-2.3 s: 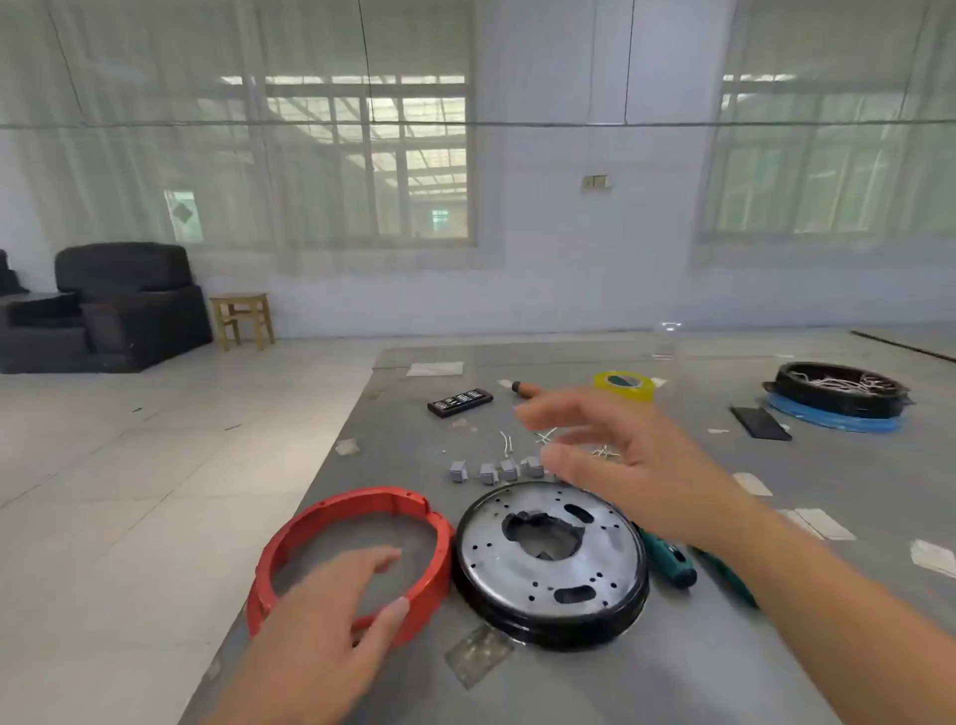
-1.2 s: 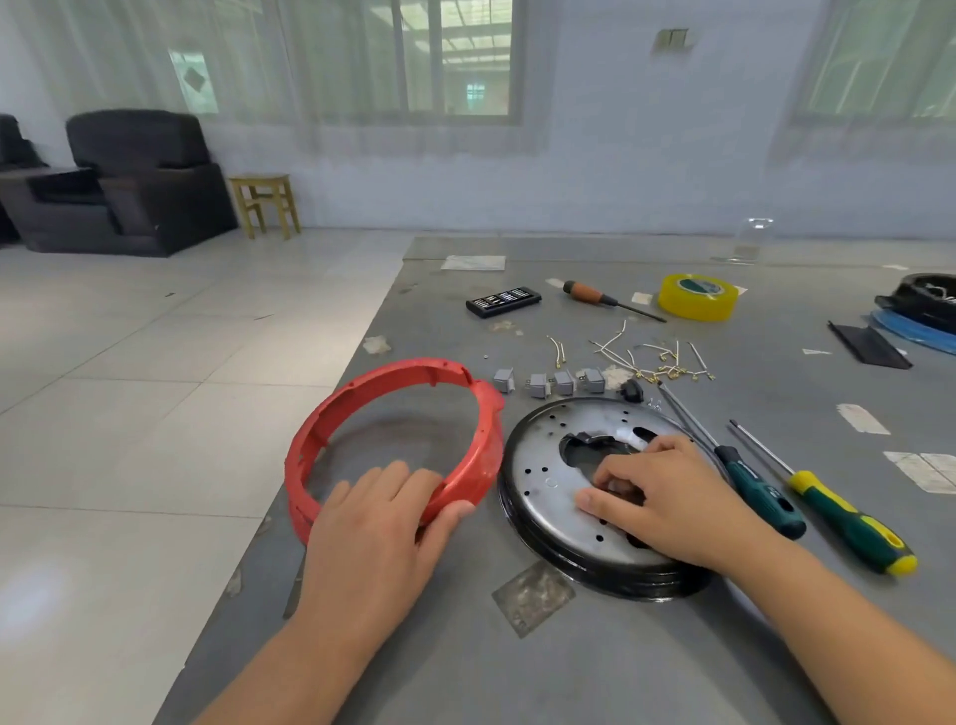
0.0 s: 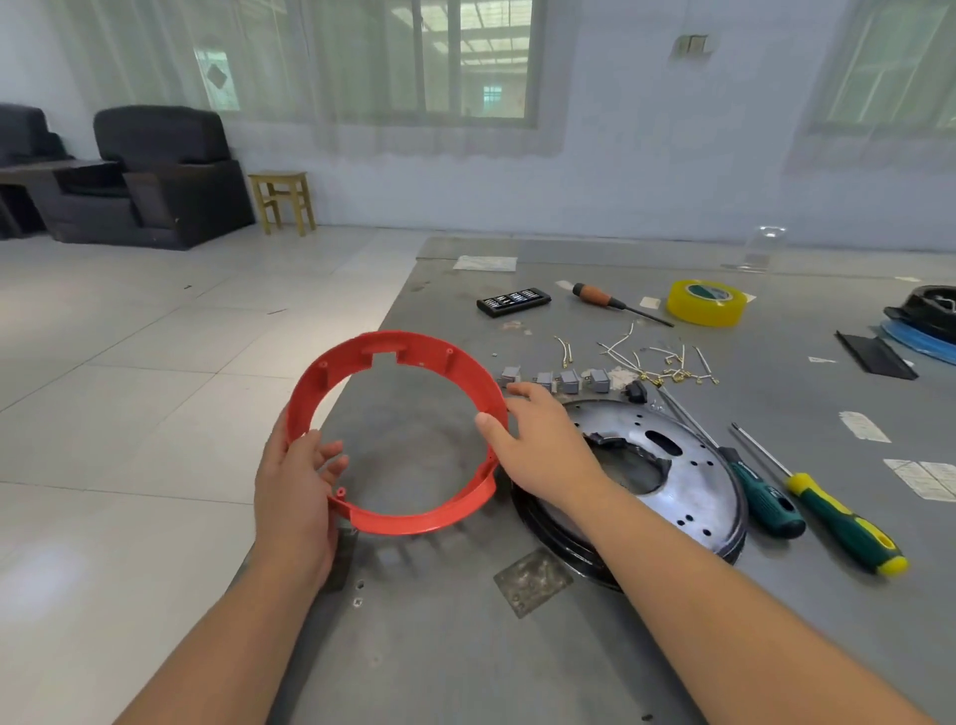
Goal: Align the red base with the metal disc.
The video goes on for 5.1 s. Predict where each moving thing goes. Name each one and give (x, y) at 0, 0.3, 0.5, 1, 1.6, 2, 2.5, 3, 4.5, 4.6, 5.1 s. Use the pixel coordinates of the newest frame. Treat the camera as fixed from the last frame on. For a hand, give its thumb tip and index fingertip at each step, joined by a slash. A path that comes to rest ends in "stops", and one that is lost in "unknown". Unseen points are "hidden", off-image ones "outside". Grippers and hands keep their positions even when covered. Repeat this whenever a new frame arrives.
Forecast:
red plastic ring base: (397, 432) (408, 455) (415, 463) (429, 440) (496, 467) (509, 462) stops
metal disc with black rim: (627, 490) (631, 496) (633, 495) (655, 435) (562, 407) (504, 400) (474, 297) (488, 375) (499, 428) stops
left hand: (312, 433)/(309, 400) (331, 468)/(337, 416) (329, 483)/(334, 423) (351, 485)/(374, 432) (448, 427)/(414, 349) (418, 419)/(431, 360) (391, 356)/(405, 372) (397, 381)/(404, 387) (410, 388)/(435, 399) (408, 381)/(431, 388) (569, 519)/(545, 480)
right hand: (482, 417)/(490, 410) (528, 497)/(560, 449) (553, 567)/(573, 469) (574, 492)/(598, 415) (515, 479)/(515, 384) (516, 430)/(505, 363) (573, 341)/(577, 292) (597, 383)/(581, 374) (602, 423)/(592, 433) stops

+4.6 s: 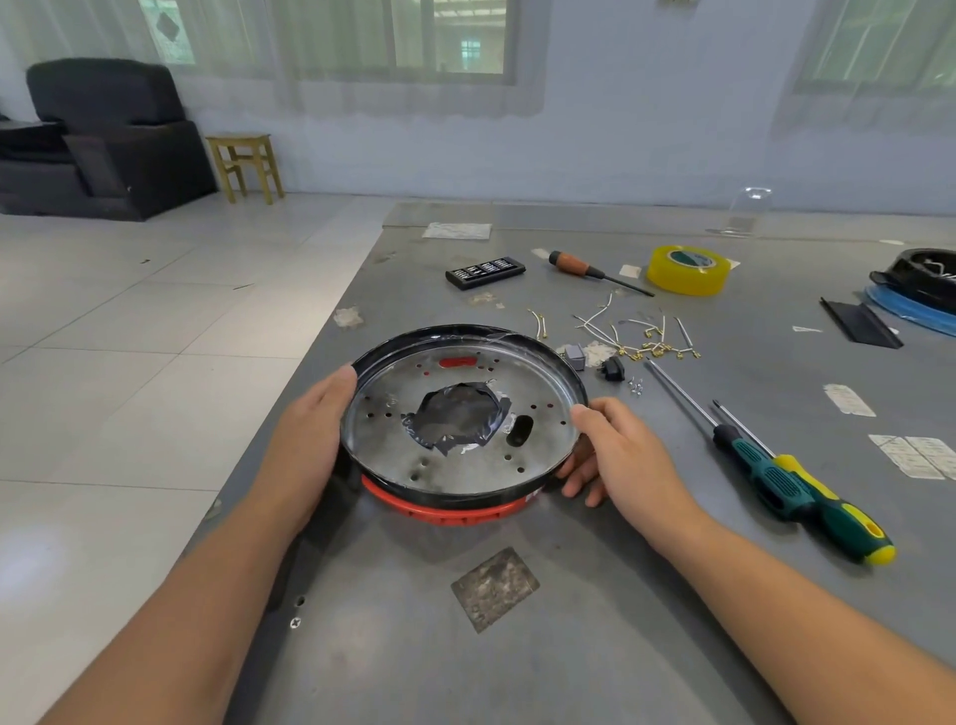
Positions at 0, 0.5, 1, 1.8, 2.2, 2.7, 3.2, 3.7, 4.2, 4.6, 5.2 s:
red plastic ring base: (456, 466) (456, 466) (456, 466) (470, 454) (470, 457) (470, 457) (470, 457) (470, 457) (464, 475) (468, 491) (468, 497)
metal disc with black rim: (463, 416) (462, 417) (466, 394) (446, 373) (469, 367) (472, 386) (464, 403) (462, 405) (469, 412) (472, 421) (472, 424)
left hand: (354, 367)/(385, 373) (534, 523)/(510, 475) (491, 499)/(511, 466) (461, 458)/(477, 424) (441, 476)/(466, 460) (449, 488)/(479, 476) (458, 493)/(483, 479) (407, 395)/(421, 361) (386, 423)/(377, 373) (391, 437)/(374, 382) (379, 439)/(361, 383)
right hand: (575, 408)/(564, 417) (574, 416)/(566, 424) (577, 423)/(571, 417) (548, 462)/(541, 450) (557, 438)/(578, 413) (557, 449)/(570, 370) (552, 450)/(561, 378) (580, 441)/(583, 354) (562, 412)/(546, 407) (584, 413)/(586, 429) (589, 422)/(570, 430)

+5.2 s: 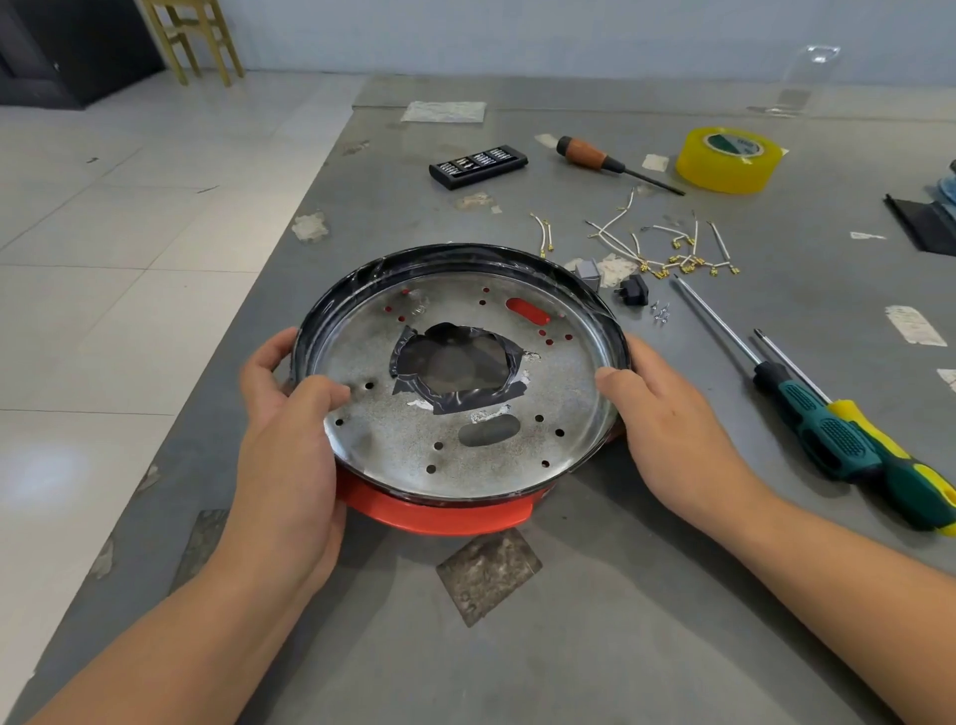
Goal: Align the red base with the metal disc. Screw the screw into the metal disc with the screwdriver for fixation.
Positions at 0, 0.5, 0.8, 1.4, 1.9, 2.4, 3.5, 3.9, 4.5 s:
small silver screw: hidden hidden hidden hidden hidden (661, 313) (533, 362) (521, 392) (526, 432)
left hand: (340, 396)/(311, 323) (526, 515)/(516, 440) (508, 527)/(508, 481) (512, 527)/(505, 486) (517, 528)/(509, 495) (514, 513)/(504, 492) stops
right hand: (611, 369)/(584, 376) (607, 364)/(580, 365) (607, 362)/(578, 362) (608, 366)/(579, 355) (601, 353)/(575, 362) (675, 309)/(679, 302) (538, 358)/(534, 350) (530, 383)/(512, 388) (533, 419)/(521, 422)

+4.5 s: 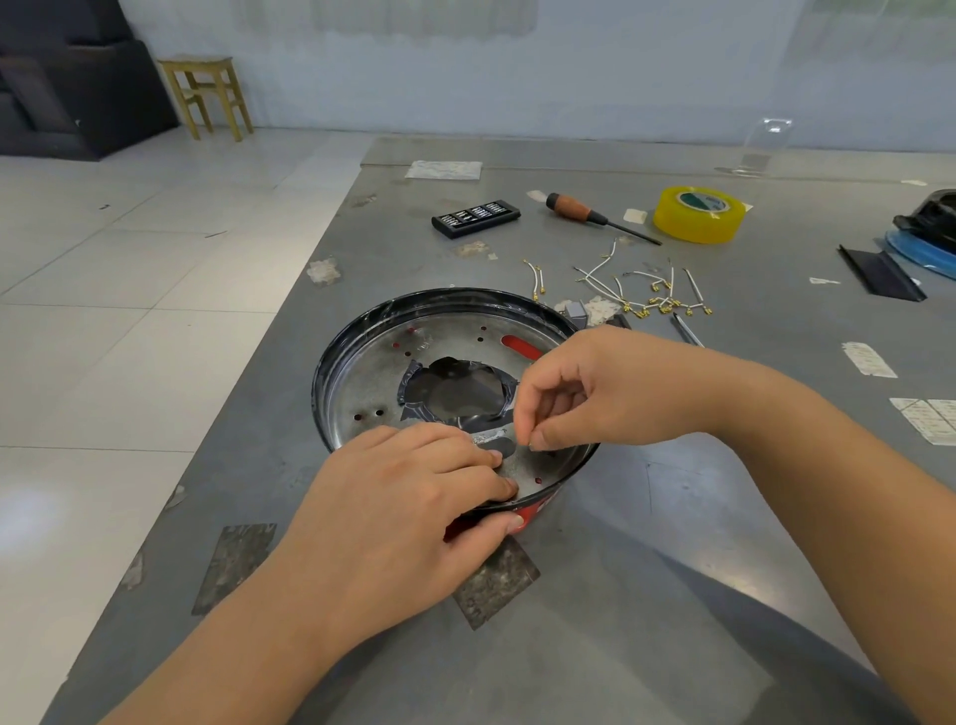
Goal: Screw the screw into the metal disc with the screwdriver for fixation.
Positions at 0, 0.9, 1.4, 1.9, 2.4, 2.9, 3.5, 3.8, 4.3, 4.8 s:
green and yellow screwdriver: (834, 465) (834, 465) (834, 465) (834, 465) (834, 465) (834, 465) (838, 448) (754, 375) (592, 346) (571, 282)
small silver screw: (524, 448) (535, 478) (531, 476) (534, 479) stops
left hand: (517, 516)/(506, 504) (515, 515)/(506, 500) (514, 517)/(502, 501) (517, 515)/(502, 502) (521, 517)/(510, 499) (563, 504)/(506, 499) (539, 440)/(509, 462) (526, 400)/(538, 313) (460, 368)/(452, 404) (489, 385)/(476, 402)
right hand: (530, 437)/(519, 439) (531, 472)/(527, 471) (528, 479)/(523, 463) (530, 476)/(526, 464) (569, 334)/(563, 321) (784, 385)/(785, 382) (793, 376)/(807, 404) (694, 349)/(687, 356) (576, 322)/(574, 305) (536, 285)/(587, 203)

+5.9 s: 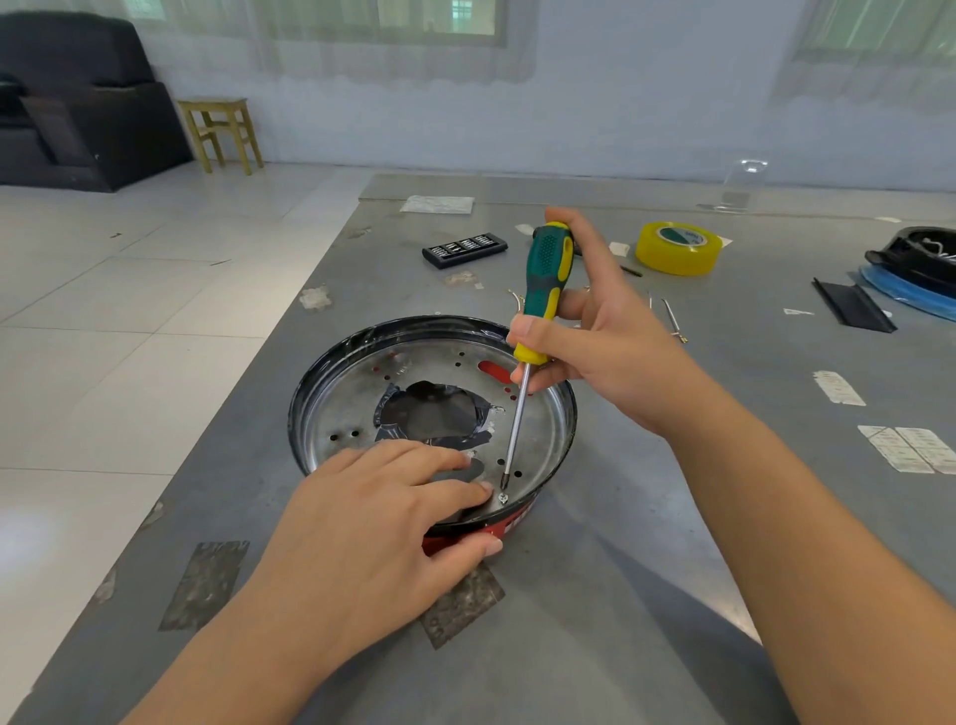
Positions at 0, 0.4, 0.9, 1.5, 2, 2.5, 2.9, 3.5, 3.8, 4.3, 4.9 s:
green and yellow screwdriver: (538, 321) (532, 324) (520, 330) (526, 330) (536, 355) (542, 346) (531, 353) (530, 364) (509, 359) (523, 353) (525, 350)
right hand: (512, 325)/(546, 211) (504, 332)/(531, 210) (500, 354)/(511, 203) (496, 362)/(507, 203) (471, 340)/(523, 241) (481, 265)/(515, 235) (490, 252)/(460, 268) (449, 247)/(504, 302) (469, 258)/(439, 279) (465, 263)/(475, 284) (478, 232)/(511, 278)

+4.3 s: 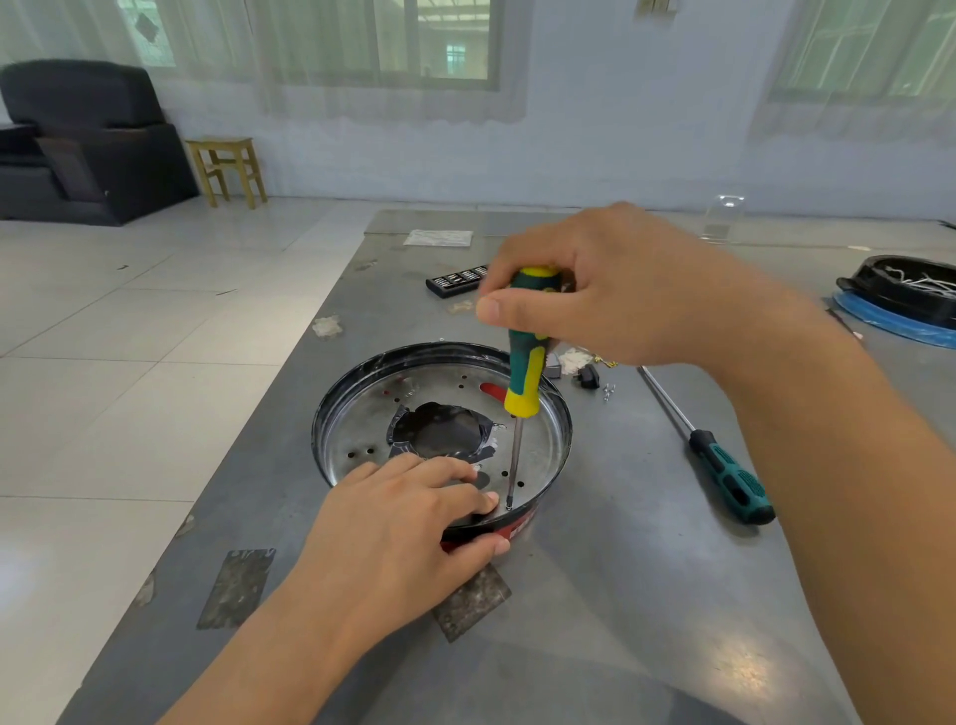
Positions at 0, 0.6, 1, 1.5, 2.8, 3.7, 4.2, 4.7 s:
green and yellow screwdriver: (526, 369) (528, 367) (535, 375) (530, 372) (510, 368) (521, 373) (522, 369) (566, 334)
right hand: (477, 296)/(485, 314) (487, 271)/(513, 308) (488, 286)/(526, 318) (477, 285)/(515, 309) (494, 307)/(478, 294) (511, 306)/(473, 286) (492, 319)/(492, 290) (558, 272)/(562, 251)

